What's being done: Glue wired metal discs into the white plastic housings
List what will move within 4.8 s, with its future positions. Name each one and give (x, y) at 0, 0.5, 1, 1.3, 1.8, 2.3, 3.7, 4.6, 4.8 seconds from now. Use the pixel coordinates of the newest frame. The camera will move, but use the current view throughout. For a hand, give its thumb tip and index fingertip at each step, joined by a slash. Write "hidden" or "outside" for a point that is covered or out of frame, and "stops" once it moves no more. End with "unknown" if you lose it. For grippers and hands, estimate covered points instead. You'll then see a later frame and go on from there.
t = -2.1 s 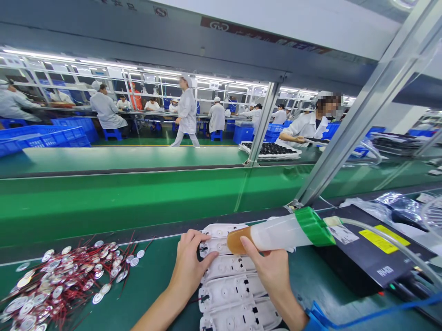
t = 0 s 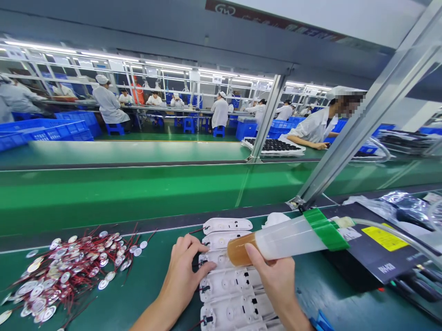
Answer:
glue syringe with green cap: (287, 239) (284, 238) (287, 236) (286, 238) (288, 236) (303, 247) (297, 251) (302, 248) (332, 262)
left hand: (212, 260)/(209, 252) (211, 260)/(210, 253) (211, 260)/(209, 253) (211, 259)/(208, 252) (211, 259)/(208, 252) (218, 289)/(215, 270) (217, 287)/(216, 270) (216, 286)/(216, 268) (222, 311)/(218, 282)
right hand: (248, 242)/(246, 239) (245, 243)/(244, 242) (248, 240)/(249, 243) (246, 242)/(246, 241) (249, 242)/(250, 244) (260, 250)/(260, 252) (251, 255)/(252, 259) (259, 253)/(261, 255) (276, 263)/(275, 266)

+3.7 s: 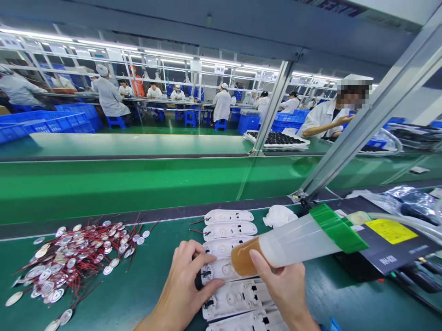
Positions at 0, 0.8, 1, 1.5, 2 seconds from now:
glue syringe with green cap: (298, 242) (304, 238) (334, 252) (320, 263) (312, 262)
left hand: (217, 274)/(217, 258) (217, 273)/(217, 257) (222, 296)/(219, 270) (221, 306)/(222, 284) (221, 307)/(221, 284)
right hand: (252, 245)/(253, 248) (260, 243)/(261, 245) (277, 253)/(276, 256) (258, 272)/(260, 264) (257, 274)/(257, 266)

